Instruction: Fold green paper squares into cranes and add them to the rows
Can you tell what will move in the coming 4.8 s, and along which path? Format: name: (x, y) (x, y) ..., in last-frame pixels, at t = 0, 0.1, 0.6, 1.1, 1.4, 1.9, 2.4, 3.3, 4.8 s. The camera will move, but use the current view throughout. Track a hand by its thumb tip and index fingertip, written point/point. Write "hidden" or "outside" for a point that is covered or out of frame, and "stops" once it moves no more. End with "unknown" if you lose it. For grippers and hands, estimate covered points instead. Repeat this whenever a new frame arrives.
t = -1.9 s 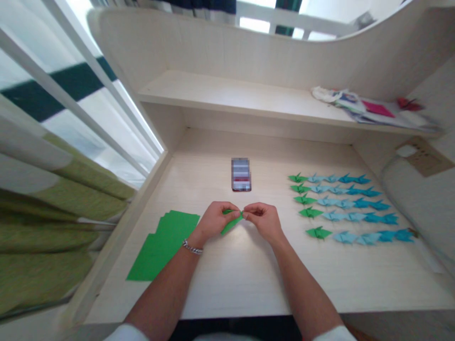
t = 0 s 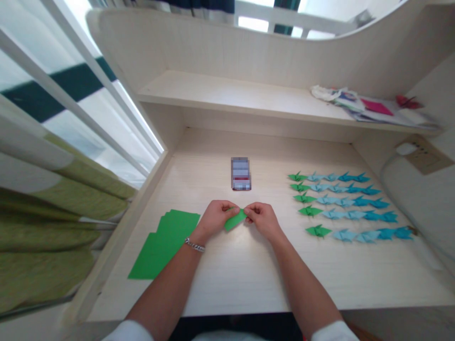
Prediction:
folded green origami paper: (235, 220) (235, 220) (234, 219) (232, 218) (235, 218) (229, 211) (235, 219) (237, 210) (239, 219)
left hand: (240, 211)/(241, 212) (240, 211)/(241, 212) (238, 210)/(240, 213) (236, 205)/(238, 212) (239, 210)/(239, 212) (229, 203)/(228, 207) (238, 213)/(239, 216) (233, 200)/(235, 199) (237, 213)/(239, 210)
right hand: (244, 210)/(244, 213) (244, 211)/(244, 213) (243, 212)/(243, 214) (242, 212)/(242, 217) (243, 213)/(243, 216) (250, 216)/(249, 218) (244, 219)/(242, 221) (246, 209)/(246, 215) (248, 214)/(245, 210)

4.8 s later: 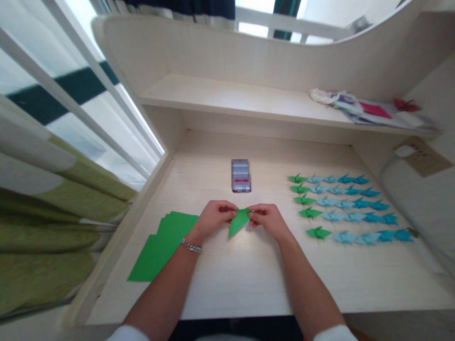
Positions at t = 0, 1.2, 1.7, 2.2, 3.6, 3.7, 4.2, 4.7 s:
folded green origami paper: (239, 221) (239, 223) (239, 224) (239, 223) (237, 210) stops

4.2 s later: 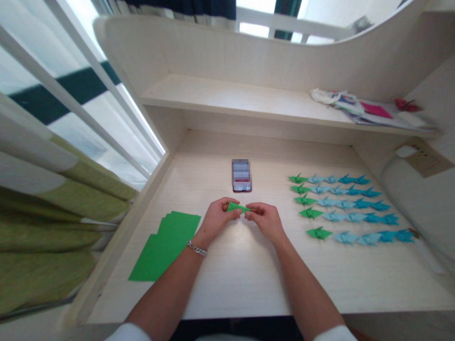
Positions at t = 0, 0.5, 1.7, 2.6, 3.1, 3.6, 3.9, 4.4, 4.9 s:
folded green origami paper: (236, 207) (237, 208) (235, 207) (238, 211) (238, 218) (240, 220) (240, 220) (239, 215) (237, 210)
left hand: (242, 211)/(240, 204) (243, 212)/(240, 205) (242, 212)/(239, 204) (244, 217)/(243, 207) (242, 213)/(242, 213) (242, 212)/(243, 214) (242, 210)/(243, 214) (238, 207)/(239, 210) (234, 203)/(234, 206)
right hand: (246, 215)/(246, 208) (247, 212)/(247, 209) (252, 207)/(249, 212) (245, 211)/(246, 217) (245, 212)/(245, 217) (245, 212)/(244, 217) (245, 212)/(244, 218) (247, 212)/(246, 219) (251, 208)/(250, 213)

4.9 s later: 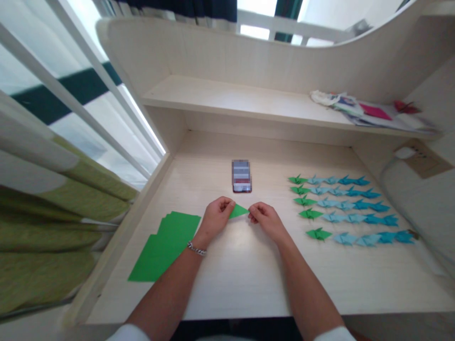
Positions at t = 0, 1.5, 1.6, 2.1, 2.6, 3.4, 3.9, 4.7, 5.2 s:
folded green origami paper: (237, 210) (242, 226) (245, 225) (246, 216) (244, 214) (244, 209) (246, 210) (249, 212) (249, 215)
left hand: (235, 204)/(234, 206) (240, 217)/(243, 220) (240, 219)/(244, 222) (249, 223)/(248, 207) (250, 223)/(249, 206) (248, 219)/(247, 204) (249, 221)/(249, 204) (243, 209)/(244, 208) (243, 209)/(242, 205)
right hand: (251, 209)/(250, 213) (250, 215)/(251, 218) (252, 214)/(252, 217) (254, 208)/(254, 210) (252, 205)/(251, 204) (249, 213)/(245, 211) stops

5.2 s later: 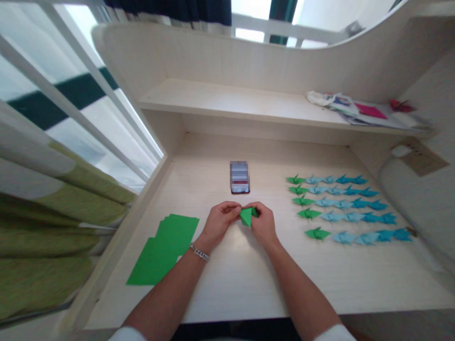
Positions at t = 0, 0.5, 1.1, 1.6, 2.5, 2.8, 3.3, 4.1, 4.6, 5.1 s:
folded green origami paper: (247, 216) (246, 217) (246, 217) (241, 210) (241, 209) (242, 210) (243, 212) (244, 213) (242, 215) (244, 210)
left hand: (241, 210)/(240, 206) (242, 211)/(240, 206) (242, 213)/(238, 205) (236, 207)/(231, 201) (236, 207)/(233, 200) (242, 212)/(240, 208) (246, 219)/(243, 213) (246, 216)/(244, 211) (241, 207)/(240, 213) (244, 213)/(240, 215)
right hand: (246, 214)/(244, 210) (245, 215)/(245, 211) (244, 214)/(245, 210) (251, 205)/(248, 205) (245, 210)/(250, 203) (246, 211)/(250, 202) (249, 209)/(249, 203) (250, 207)/(250, 205) (248, 209)/(248, 207) (248, 208)/(252, 199)

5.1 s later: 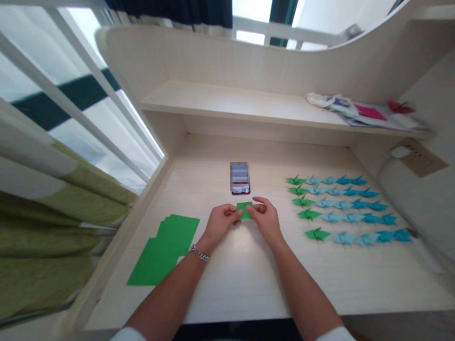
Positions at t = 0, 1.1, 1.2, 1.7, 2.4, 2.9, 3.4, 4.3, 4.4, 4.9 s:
folded green origami paper: (245, 210) (241, 207) (242, 207) (242, 212) (240, 217) (240, 211) (240, 217) (239, 223) stops
left hand: (245, 213)/(241, 215) (242, 212)/(240, 212) (243, 212)/(241, 212) (245, 214)/(241, 216) (240, 208)/(240, 212) (241, 210)/(240, 209) (239, 212)/(238, 212) (237, 218)/(237, 215) stops
right hand: (248, 209)/(252, 200) (241, 219)/(247, 207) (242, 218)/(247, 208) (246, 210)/(248, 207) (245, 209)/(247, 207) (243, 209)/(245, 216) (243, 215)/(244, 214) (244, 220)/(241, 215) stops

